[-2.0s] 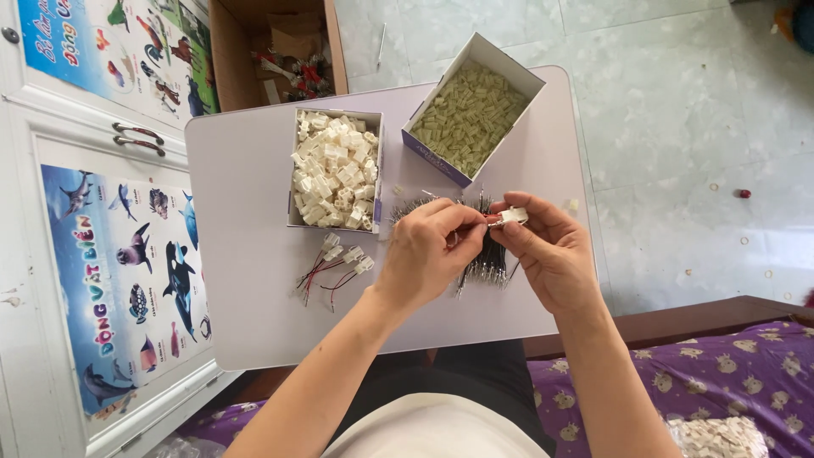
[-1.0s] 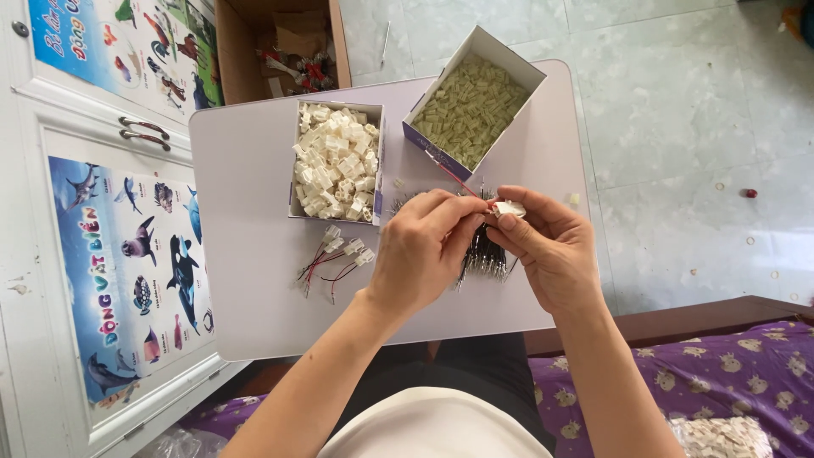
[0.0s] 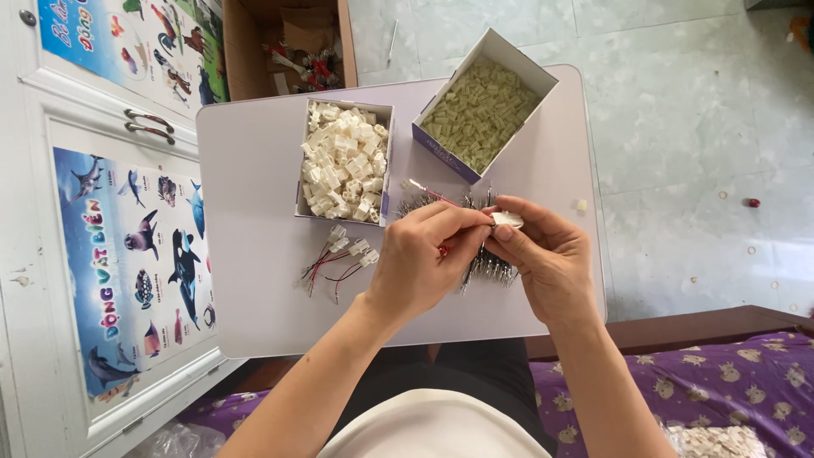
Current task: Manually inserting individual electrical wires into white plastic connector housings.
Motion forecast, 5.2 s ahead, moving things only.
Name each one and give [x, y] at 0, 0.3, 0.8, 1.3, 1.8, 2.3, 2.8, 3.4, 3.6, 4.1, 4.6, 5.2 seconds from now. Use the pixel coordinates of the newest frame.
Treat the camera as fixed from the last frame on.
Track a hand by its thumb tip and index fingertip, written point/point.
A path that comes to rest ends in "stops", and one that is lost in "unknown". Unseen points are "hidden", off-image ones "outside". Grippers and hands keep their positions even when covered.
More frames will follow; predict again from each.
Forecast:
white plastic connector housing: [507, 220] [495, 226] [591, 212] [657, 236] [504, 208] [488, 228] [475, 237] [342, 250] [330, 253] hidden hidden hidden
white plastic connector housing: hidden hidden hidden hidden hidden hidden hidden hidden hidden [398, 151] [509, 212] [494, 210]
red wire with metal terminals: [441, 197] [434, 200] [541, 195] [613, 217] [536, 223] [442, 231] hidden hidden hidden hidden hidden hidden
black wire with metal terminals: hidden hidden [540, 226] [610, 249] hidden hidden hidden hidden hidden hidden hidden hidden
left hand: [483, 229]/[483, 222] [473, 232]/[471, 228] [444, 173]/[443, 173] [587, 210]/[580, 216] [502, 198]/[505, 184] [465, 235]/[466, 217] [461, 246]/[465, 228] [327, 265]/[326, 253] [316, 260]/[308, 250] [444, 224]/[436, 226] [454, 214]/[455, 211] [461, 215]/[459, 217]
right hand: [505, 228]/[501, 202] [495, 232]/[489, 209] [600, 216]/[594, 194] [669, 237]/[666, 220] [512, 209]/[502, 205] [501, 225]/[492, 205] [493, 227]/[481, 221] [401, 212]/[400, 198] [363, 180]/[362, 160] [394, 148]/[401, 144] [517, 188]/[506, 202] [509, 210]/[493, 193]

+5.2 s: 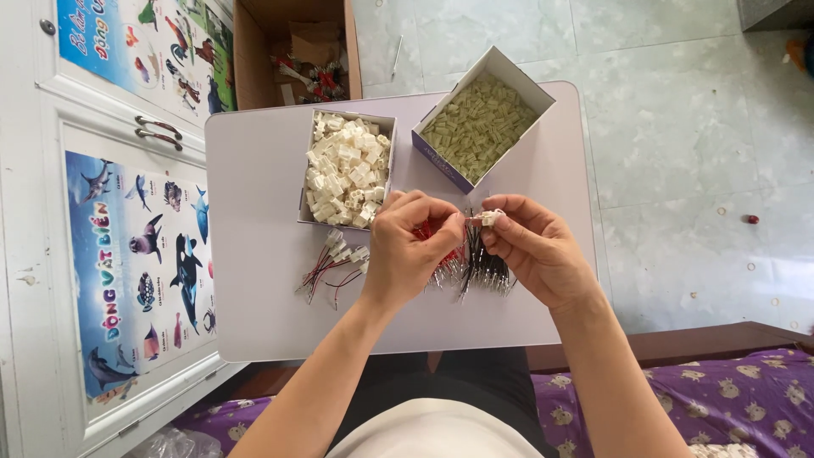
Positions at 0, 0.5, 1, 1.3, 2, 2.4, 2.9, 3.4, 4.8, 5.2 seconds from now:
white plastic connector housing: [491, 218] [502, 216] [484, 216] [479, 221] [523, 215] [579, 224] [546, 221] [513, 219] [483, 223] [475, 238]
red wire with metal terminals: [463, 220] [464, 217] [474, 215] [478, 214] [488, 211] [537, 215] hidden hidden hidden hidden
black wire with metal terminals: hidden hidden hidden hidden hidden hidden [510, 233] [495, 224] hidden hidden
left hand: [458, 221]/[456, 224] [460, 220]/[454, 224] [465, 214]/[461, 216] [462, 215]/[457, 217] [469, 202]/[470, 199] [508, 239]/[497, 233] [509, 229]/[505, 226] [492, 220]/[487, 220] [470, 224]/[462, 226] [458, 242]/[459, 242]
right hand: [506, 218]/[490, 200] [518, 213]/[502, 198] [502, 211]/[485, 197] [495, 217]/[479, 203] [523, 215]/[514, 204] [584, 213]/[575, 209] [533, 232]/[528, 235] [525, 214]/[516, 208] [499, 221]/[487, 208] [484, 234]/[472, 223]

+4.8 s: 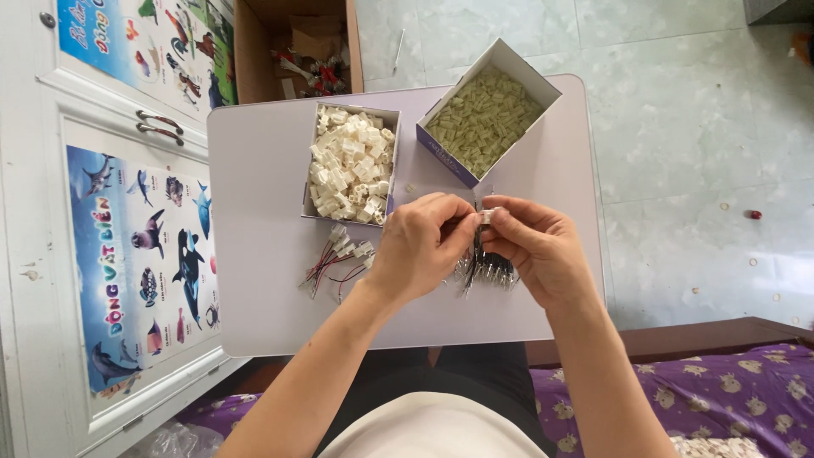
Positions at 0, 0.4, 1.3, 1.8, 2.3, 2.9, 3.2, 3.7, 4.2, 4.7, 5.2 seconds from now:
white plastic connector housing: [488, 216] [480, 231] [492, 237] [487, 231] [479, 231] [460, 234] [448, 240] [459, 245] [434, 241] [378, 240] [334, 240]
left hand: [476, 217]/[468, 219] [464, 235]/[464, 235] [414, 182]/[413, 188] [407, 185]/[409, 185] [444, 178]/[449, 174] [445, 236]/[451, 211] [427, 244]/[431, 229] [416, 246]/[416, 229] [415, 252]/[420, 235] [408, 253]/[416, 240] [338, 257]/[334, 249]
right hand: [505, 214]/[493, 202] [489, 227]/[477, 217] [501, 232]/[493, 226] [493, 221]/[483, 218] [490, 215]/[474, 218] [465, 226]/[459, 225] [460, 231]/[450, 227] [461, 230]/[448, 230] [452, 232]/[447, 224] [429, 240]/[424, 233] [362, 204]/[358, 186]

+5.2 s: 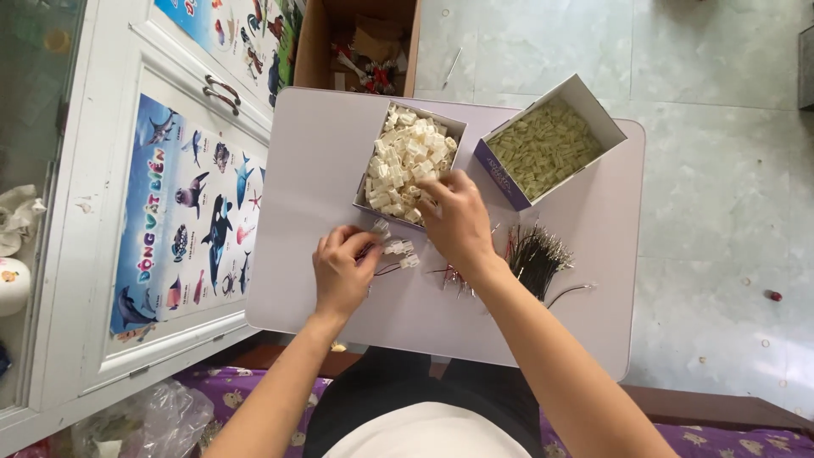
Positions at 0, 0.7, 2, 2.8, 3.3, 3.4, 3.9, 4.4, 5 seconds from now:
white plastic connector housing: hidden [543, 212] [566, 232] [548, 225] [549, 222] [559, 222] [643, 274] [676, 292] [624, 268]
red wire with metal terminals: hidden hidden [541, 226] hidden hidden hidden [596, 277] [626, 300] hidden
black wire with metal terminals: [567, 291] [567, 291] [567, 291] [567, 291] [567, 291] [567, 291] [567, 291] [574, 270] [583, 241]
left hand: [381, 248]/[378, 240] [490, 238]/[479, 231] [539, 224]/[532, 223] [542, 223]/[537, 222] [538, 216]/[539, 215] [541, 218]/[539, 219] [539, 261]/[528, 255] [583, 288]/[584, 286] [580, 242]/[575, 239]
right hand: [417, 203]/[418, 185] [547, 209]/[543, 197] [576, 239]/[562, 215] [567, 224]/[547, 213] [567, 220]/[547, 211] [575, 220]/[557, 211] [656, 267]/[642, 262] [688, 286]/[675, 280] [613, 241]/[598, 245]

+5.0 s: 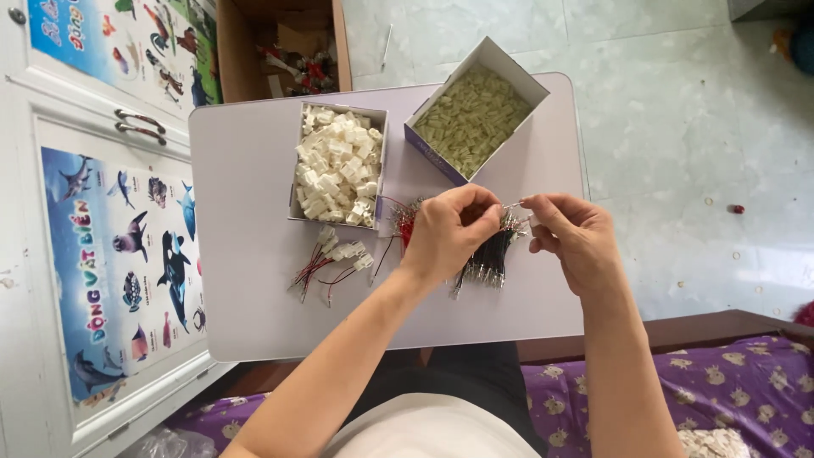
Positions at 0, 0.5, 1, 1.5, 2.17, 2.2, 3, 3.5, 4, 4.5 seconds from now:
white plastic connector housing: [554, 225] [501, 214] [490, 222] [479, 248] [496, 256] [499, 257] [485, 190] [479, 210] [460, 208] [454, 217]
left hand: [499, 211]/[497, 208] [487, 218]/[478, 220] [477, 220]/[472, 225] [470, 254]/[465, 254] [479, 252]/[477, 252] [479, 253]/[478, 251] [458, 138]/[463, 134] [463, 202]/[472, 187] [438, 210]/[441, 196] [437, 222]/[440, 207]
right hand: [536, 202]/[524, 208] [516, 190]/[499, 199] [502, 197]/[486, 203] [485, 228]/[476, 233] [503, 235]/[488, 245] [506, 235]/[492, 245] [487, 169]/[467, 177] [482, 188]/[471, 192] [472, 187]/[469, 191] [458, 193]/[458, 196]

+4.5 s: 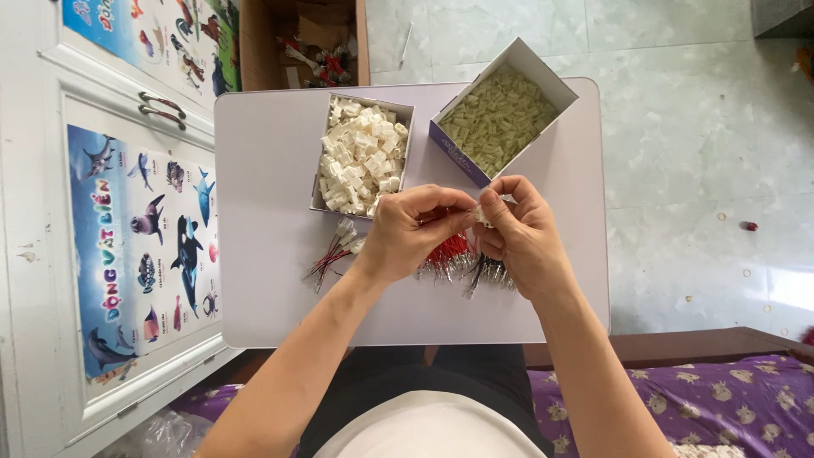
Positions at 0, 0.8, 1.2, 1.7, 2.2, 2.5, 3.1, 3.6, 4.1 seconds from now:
white plastic connector housing: [482, 216] [461, 223] [408, 238] hidden hidden hidden hidden hidden hidden
white plastic connector housing: hidden hidden hidden [394, 150] [492, 210] [478, 219] [482, 213] [478, 214] [476, 216]
red wire with metal terminals: hidden hidden hidden hidden [428, 215] [437, 213] [449, 224] [448, 222] hidden
left hand: [466, 220]/[470, 205] [448, 221]/[453, 208] [386, 244]/[389, 232] [424, 243]/[418, 244] [445, 228]/[439, 235] [452, 224]/[454, 221] [448, 226]/[449, 226] [448, 226]/[447, 222] [462, 221]/[461, 218]
right hand: [489, 192]/[487, 196] [463, 196]/[464, 196] [414, 211]/[404, 207] [386, 156]/[393, 136] [490, 209]/[491, 200] [490, 209]/[484, 201] [501, 203]/[487, 198] [495, 202]/[483, 198] [493, 203]/[485, 201]

